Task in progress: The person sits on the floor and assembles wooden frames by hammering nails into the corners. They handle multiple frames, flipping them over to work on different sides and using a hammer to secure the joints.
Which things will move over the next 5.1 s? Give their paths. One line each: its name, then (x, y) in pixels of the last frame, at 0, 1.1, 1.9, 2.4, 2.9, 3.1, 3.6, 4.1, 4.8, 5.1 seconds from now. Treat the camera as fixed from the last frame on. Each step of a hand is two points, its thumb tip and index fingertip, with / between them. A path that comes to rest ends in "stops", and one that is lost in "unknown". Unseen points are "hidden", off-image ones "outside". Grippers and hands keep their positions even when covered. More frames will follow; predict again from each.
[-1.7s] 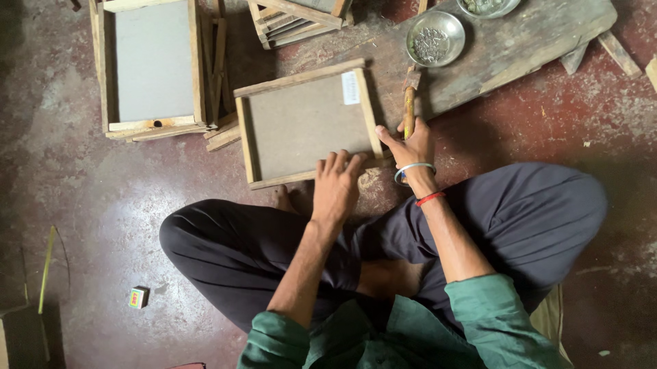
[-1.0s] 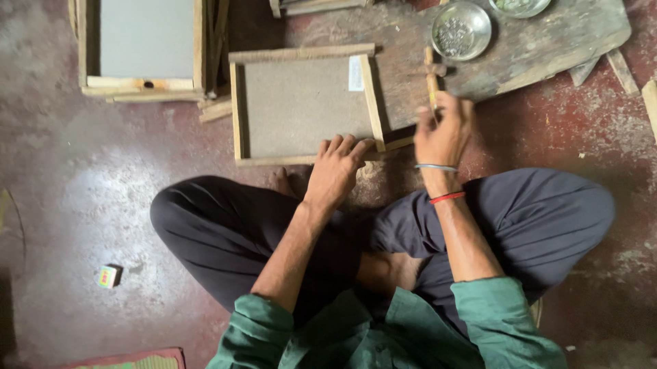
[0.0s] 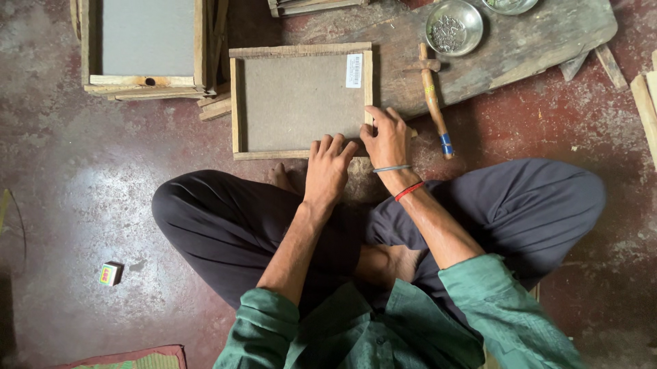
wooden frame with wood-grain backing panel: (302, 101) (321, 53) (328, 87) (336, 70) (333, 72) (334, 73) (333, 76) (337, 80) (339, 85) (329, 89)
left hand: (340, 159)/(352, 143) (278, 68)/(264, 50) (306, 160)/(316, 158) (313, 133)/(320, 131) (313, 120)/(320, 120) (311, 120)/(320, 119) (318, 120)/(321, 119) (319, 121)/(323, 122) (319, 128)/(323, 133) (350, 136)/(346, 123)
right hand: (364, 125)/(369, 105) (380, 83)/(386, 92) (367, 134)/(361, 136) (370, 110)/(368, 110) (368, 88)/(368, 91) (368, 90)/(366, 93) (365, 97)/(364, 102) (384, 103)/(383, 101) (396, 103)/(400, 95) (389, 107)/(394, 97)

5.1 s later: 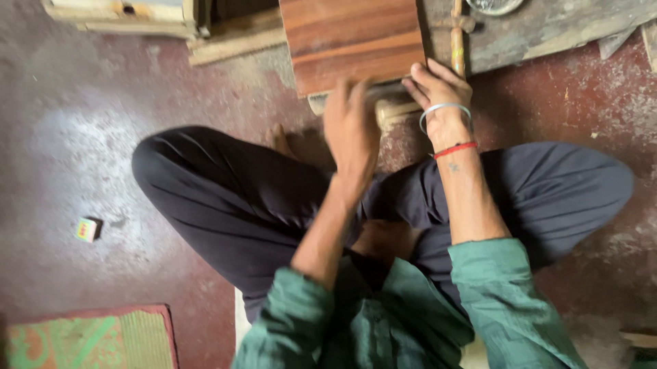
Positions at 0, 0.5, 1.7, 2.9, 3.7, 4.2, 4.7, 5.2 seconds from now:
wooden frame with wood-grain backing panel: (352, 35) (356, 16) (363, 31) (351, 20) (353, 13) (361, 29) (365, 36) (367, 40)
left hand: (371, 97)/(370, 81) (373, 93)/(382, 75) (374, 96)/(386, 76) (373, 95)/(386, 77) (378, 92)/(387, 75) (389, 89)/(388, 97) (403, 82)/(414, 77) (409, 86)/(414, 71)
right hand: (418, 69)/(424, 59) (424, 69)/(431, 61) (423, 82)/(425, 57) (504, 8)/outside outside (450, 63)/(447, 57) (442, 74)/(438, 68) (434, 76)/(444, 51)

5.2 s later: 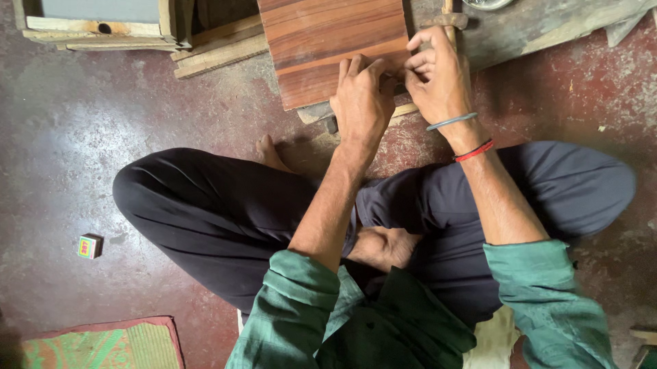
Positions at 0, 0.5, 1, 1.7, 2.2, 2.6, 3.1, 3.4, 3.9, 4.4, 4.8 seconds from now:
wooden frame with wood-grain backing panel: (335, 41) (330, 43) (329, 35) (328, 40) (332, 42) (332, 43) (330, 44) (328, 46) (329, 52) stops
wooden-handled hammer with blue band: (451, 36) (451, 36) (451, 36) (451, 36) (451, 36) (451, 36) (451, 36) (448, 66) (420, 85) (416, 87) (423, 85)
left hand: (384, 83)/(387, 68) (392, 81)/(389, 68) (392, 78)/(389, 70) (396, 81)/(392, 73) (395, 82)/(391, 75) (393, 86)/(391, 76) (389, 82)/(389, 79) (385, 80)/(387, 79) stops
right hand: (408, 70)/(414, 45) (406, 76)/(417, 46) (444, 72)/(463, 42) (412, 85)/(406, 56) (408, 83)/(404, 63) (407, 83)/(403, 64) (437, 74)/(444, 53) (432, 72)/(456, 38) (422, 93)/(429, 68) (418, 93)/(422, 74) (422, 95)/(424, 77)

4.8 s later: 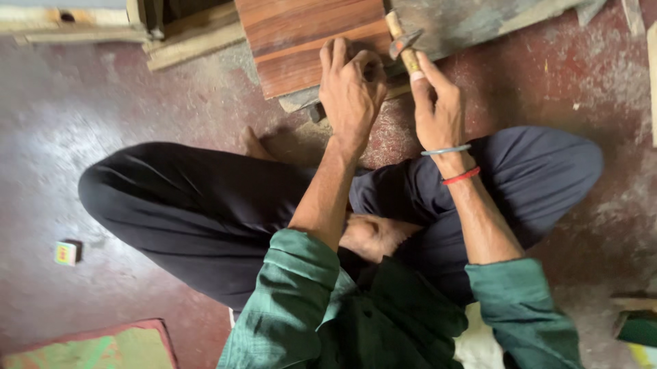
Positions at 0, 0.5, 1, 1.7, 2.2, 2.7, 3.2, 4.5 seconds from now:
left hand: (373, 73)/(371, 63) (375, 73)/(374, 56) (373, 67)/(372, 59) (376, 73)/(374, 58) (374, 62)/(371, 60) (374, 66)/(373, 60) (373, 69)/(370, 52) (349, 81)/(363, 65)
right hand: (412, 79)/(415, 58) (409, 75)/(413, 55) (422, 74)/(426, 50) (410, 77)/(414, 54) (416, 78)/(419, 55) (412, 77)/(415, 56) (411, 73)/(415, 48) (410, 77)/(433, 28)

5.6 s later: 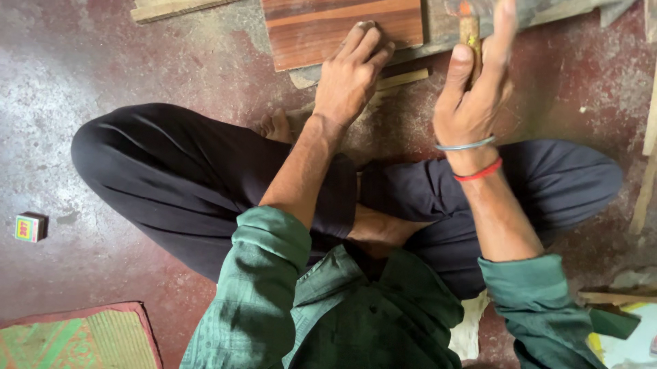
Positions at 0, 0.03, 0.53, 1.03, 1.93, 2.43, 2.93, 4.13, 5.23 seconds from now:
wooden frame with wood-grain backing panel: (341, 23) (340, 21) (338, 20) (339, 17) outside outside outside (362, 3) (371, 12)
wooden-handled hammer with blue band: (471, 46) (470, 46) (468, 46) (425, 55) (471, 3) (469, 31) stops
left hand: (375, 60)/(387, 43) (374, 61)/(388, 44) (373, 58)/(387, 43) (372, 57)/(387, 42) (363, 57)/(381, 42) (328, 67)/(286, 11) (320, 67)/(267, 27) (315, 72)/(290, 43) (321, 74)/(288, 42)
right hand: (462, 57)/(498, 21) (456, 57)/(490, 17) (457, 58)/(484, 20) (446, 52)/(473, 6) (458, 11)/outside unknown

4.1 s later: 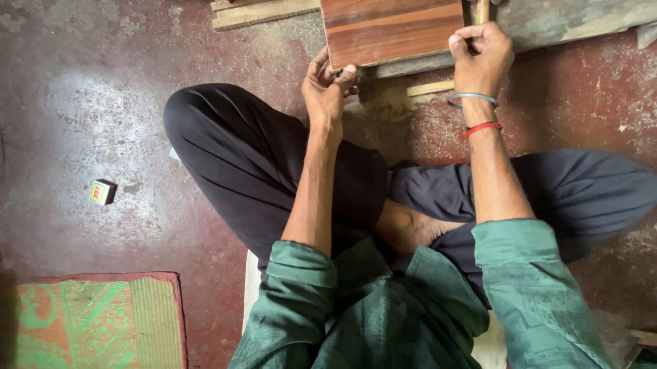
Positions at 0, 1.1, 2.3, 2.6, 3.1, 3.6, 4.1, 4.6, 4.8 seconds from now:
wooden frame with wood-grain backing panel: (393, 25) (401, 32) (400, 36) (399, 40) (401, 40) (403, 34) (400, 27) stops
left hand: (350, 69)/(332, 47) (355, 70)/(331, 45) (354, 73)/(332, 56) (351, 72)/(330, 54) (352, 76)/(331, 58) (355, 71)/(334, 52) (364, 74)/(363, 58) (363, 69)/(356, 64) (364, 67)/(356, 67)
right hand: (454, 35)/(461, 31) (455, 46)/(462, 41) (453, 46)/(459, 41) (452, 48)/(459, 41) (452, 45)/(457, 41) (379, 56)/(378, 52) (378, 67)/(375, 58) (381, 59)/(379, 54) (385, 55)/(383, 49)

